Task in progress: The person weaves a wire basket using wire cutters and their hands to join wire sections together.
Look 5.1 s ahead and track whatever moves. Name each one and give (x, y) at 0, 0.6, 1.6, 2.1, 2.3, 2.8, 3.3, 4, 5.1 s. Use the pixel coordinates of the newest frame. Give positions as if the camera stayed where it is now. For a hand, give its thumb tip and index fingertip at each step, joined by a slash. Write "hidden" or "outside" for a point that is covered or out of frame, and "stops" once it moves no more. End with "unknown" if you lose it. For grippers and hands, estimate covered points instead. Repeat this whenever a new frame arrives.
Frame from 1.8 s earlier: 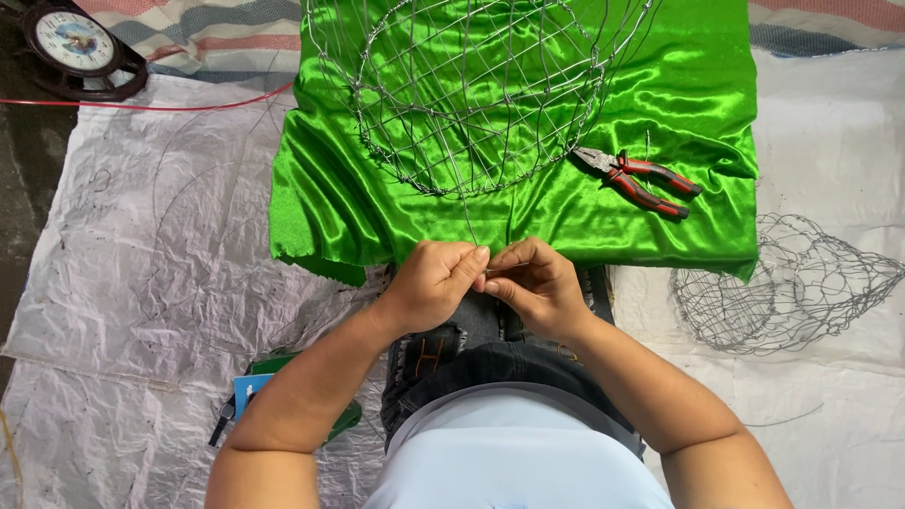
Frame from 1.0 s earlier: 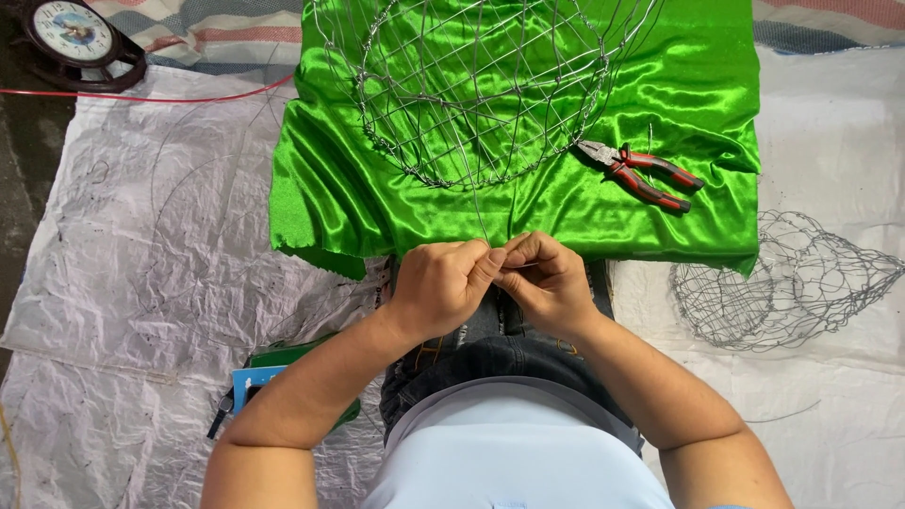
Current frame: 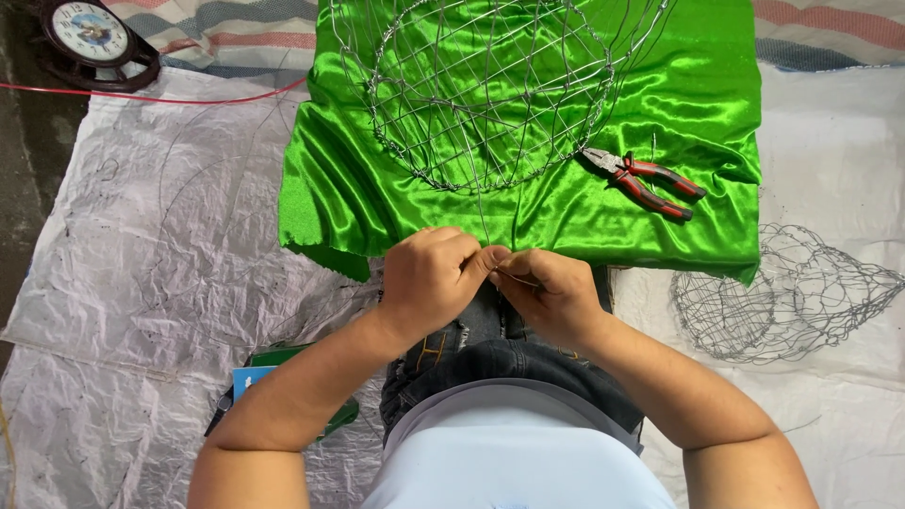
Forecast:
short piece of wire: (509, 274) (514, 268) (491, 279) (497, 272) (500, 281) (502, 289) hidden hidden hidden
left hand: (502, 248)/(468, 270) (479, 266)/(505, 241) (480, 250)/(461, 282) (479, 247)/(474, 289) (480, 249)/(475, 291) (485, 259)/(474, 298) (484, 268)/(464, 303) (476, 268)/(458, 296) (485, 263)/(464, 286)
right hand: (497, 275)/(506, 272) (495, 280)/(497, 275) (482, 277)/(482, 271) (480, 294)/(484, 308) (490, 287)/(492, 312) (488, 259)/(512, 307) (484, 301)/(515, 295) (488, 284)/(513, 278) (481, 270)/(474, 260)

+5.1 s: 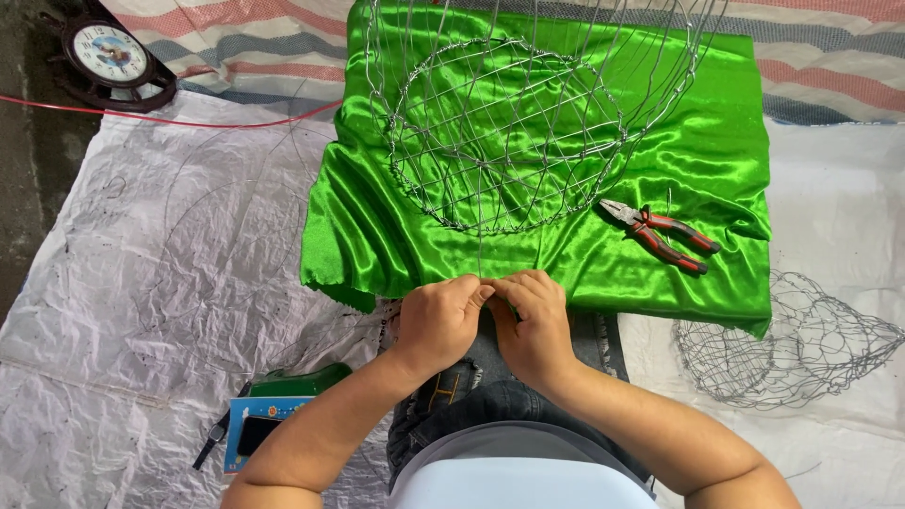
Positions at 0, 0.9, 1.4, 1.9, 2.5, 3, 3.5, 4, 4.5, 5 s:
large unfinished wire basket: (509, 124) (510, 122) (511, 123) (512, 124) (512, 125) (510, 124) (506, 125) (482, 119) (462, 121) (501, 117)
short piece of wire: hidden hidden hidden hidden hidden hidden (470, 308) (492, 173) (482, 135) (433, 306)
left hand: (493, 288)/(471, 309) (492, 278)/(471, 307) (480, 270)/(465, 320) (478, 282)/(468, 316) (474, 281)/(465, 318) (477, 275)/(458, 319) (475, 283)/(474, 321) (417, 257)/(454, 281) (447, 196)/(467, 185) (464, 154)/(480, 158)
right hand: (489, 294)/(483, 284) (485, 290)/(485, 281) (481, 293)/(484, 282) (473, 301)/(479, 288) (473, 302)/(481, 294) (472, 303)/(483, 301) (471, 307)/(469, 314) (490, 213)/(491, 193) (510, 162)/(517, 155) (446, 307)/(444, 303)

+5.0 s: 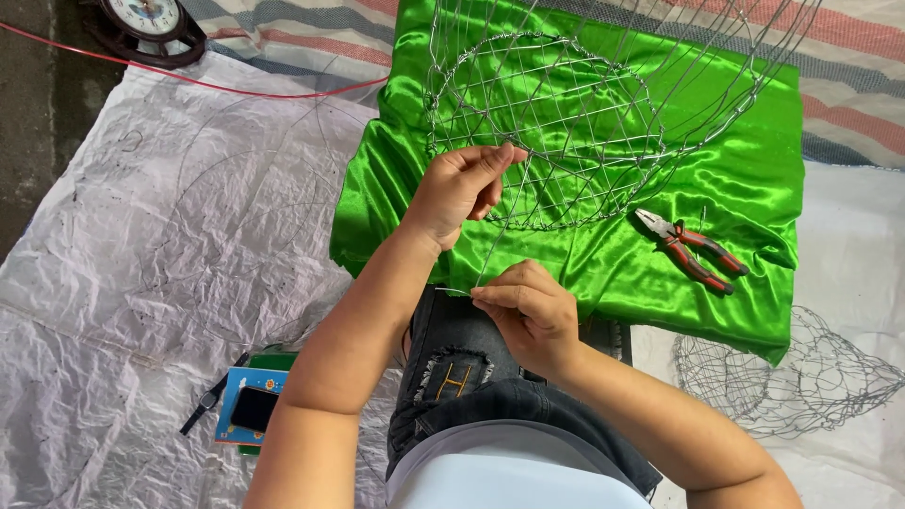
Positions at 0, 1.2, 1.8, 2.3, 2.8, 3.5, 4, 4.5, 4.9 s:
large unfinished wire basket: (552, 113) (554, 111) (553, 113) (557, 123) (553, 136) (556, 136) (551, 140) (560, 138) (565, 137)
short piece of wire: (461, 293) (464, 297) (464, 298) (471, 308) (478, 308) (476, 306) (480, 304) (488, 303) (494, 308)
left hand: (506, 147)/(519, 153) (515, 148)/(512, 160) (511, 150)/(511, 160) (467, 312)/(482, 313) (490, 311)/(495, 311) (487, 307)/(486, 306) (490, 303)/(492, 311) (491, 302)/(500, 302) (485, 304)/(501, 301)
right hand: (473, 295)/(473, 291) (475, 300)/(477, 297) (475, 301)/(476, 298) (486, 310)/(486, 307) (497, 310)/(496, 309) stops

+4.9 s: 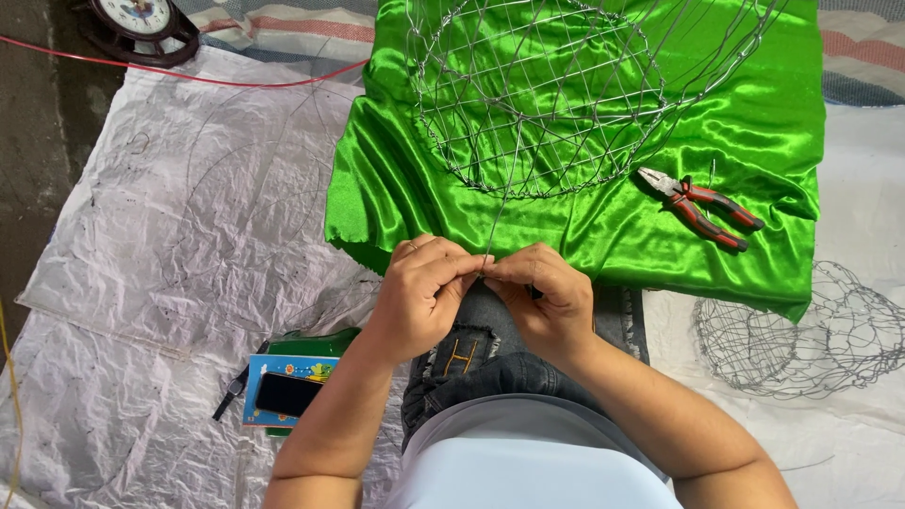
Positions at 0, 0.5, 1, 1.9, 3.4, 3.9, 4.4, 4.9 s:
red and black pliers: (699, 204) (699, 204) (699, 204) (699, 204) (699, 204) (699, 204) (681, 203) (694, 305)
large unfinished wire basket: (543, 85) (545, 83) (547, 82) (548, 101) (534, 113) (542, 107) (549, 101) (537, 105)
short piece of wire: (482, 271) (488, 263) (494, 266) (527, 269) (525, 282) (525, 296) (541, 292) (548, 288)
left hand: (472, 268)/(489, 264) (485, 273)/(492, 268) (488, 266)/(488, 268) (510, 262)/(506, 268) (518, 265)/(507, 277) (527, 277)/(510, 280) (536, 271)/(517, 280) (542, 277)/(526, 285)
right hand: (487, 275)/(484, 269) (489, 273)/(487, 267) (501, 267)/(505, 264) (530, 260)/(499, 286) (497, 289)/(506, 280) (512, 295)/(501, 298) (681, 230)/(700, 185) (682, 325)/(670, 313)

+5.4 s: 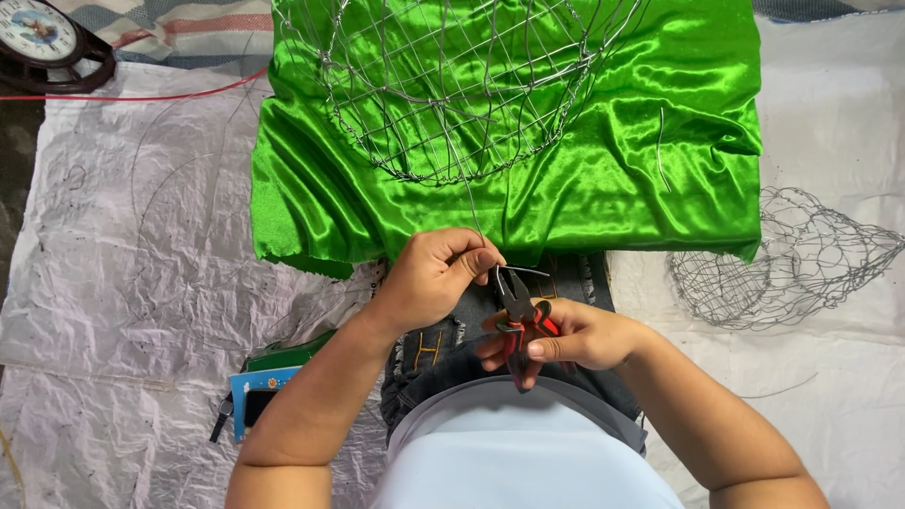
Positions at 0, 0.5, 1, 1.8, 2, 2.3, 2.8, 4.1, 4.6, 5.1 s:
red and black pliers: (522, 320) (506, 319) (515, 301) (527, 318) (523, 318) (527, 316) (527, 312) (528, 299) (531, 306) (524, 295)
large unfinished wire basket: (452, 76) (449, 79) (456, 80) (467, 82) (470, 81) (473, 81) (473, 84) (475, 92) stops
short piece of wire: (516, 270) (511, 273) (488, 286) (525, 278) (524, 271) (526, 270) (524, 267) stops
left hand: (496, 250)/(497, 270) (491, 251)/(487, 274) (487, 256)/(464, 276) (510, 253)/(502, 280) (510, 254)/(502, 272) (514, 256)/(497, 271) (512, 254)/(490, 270) (510, 254)/(475, 274) (512, 251)/(480, 272) (504, 250)/(482, 272)
right hand: (525, 356)/(486, 331) (512, 347)/(490, 345) (525, 314)/(520, 303) (508, 347)/(501, 294) (504, 345)/(501, 286) (502, 346)/(500, 289) (512, 345)/(509, 285) (520, 322)/(523, 282) (514, 332)/(517, 271) (512, 314)/(524, 257)

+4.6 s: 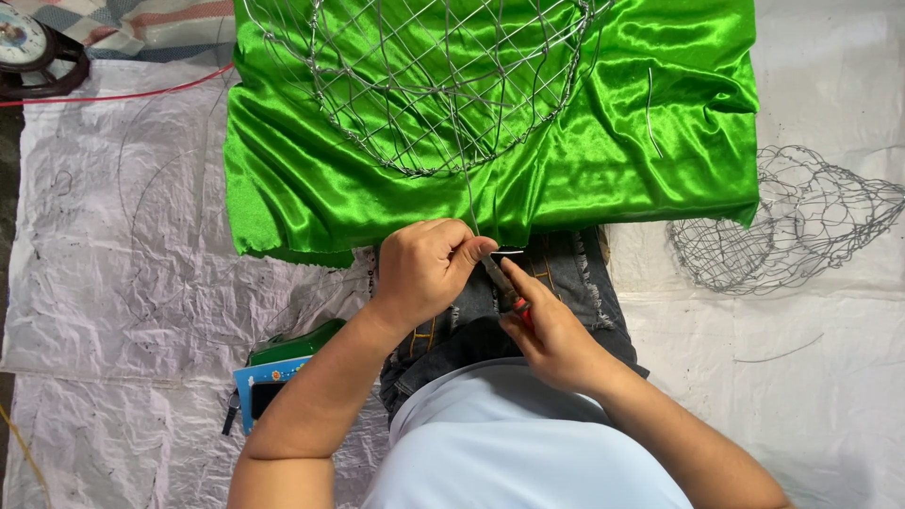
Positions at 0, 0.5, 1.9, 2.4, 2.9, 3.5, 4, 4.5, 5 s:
red and black pliers: (513, 294) (507, 283) (513, 284) (516, 283) (513, 281) (510, 276) (512, 279) (518, 284) (521, 285)
short piece of wire: (503, 253) (502, 252) (507, 247) (502, 248) (493, 247) (492, 247) (487, 242) (495, 243) (497, 245)
left hand: (493, 237)/(463, 260) (486, 236)/(466, 260) (481, 245)/(478, 267) (469, 265)/(485, 264) (510, 307)/(502, 231) (528, 263)/(527, 252) (525, 255)/(527, 248) (530, 261)/(530, 256) (576, 311)/(515, 238)
right hand: (504, 319)/(504, 256) (502, 300)/(510, 241) (506, 296)/(516, 247) (500, 291)/(508, 264) (508, 297)/(508, 277) (503, 286)/(513, 296) (503, 295)/(516, 295) (510, 323)/(510, 301) (506, 313)/(517, 301)

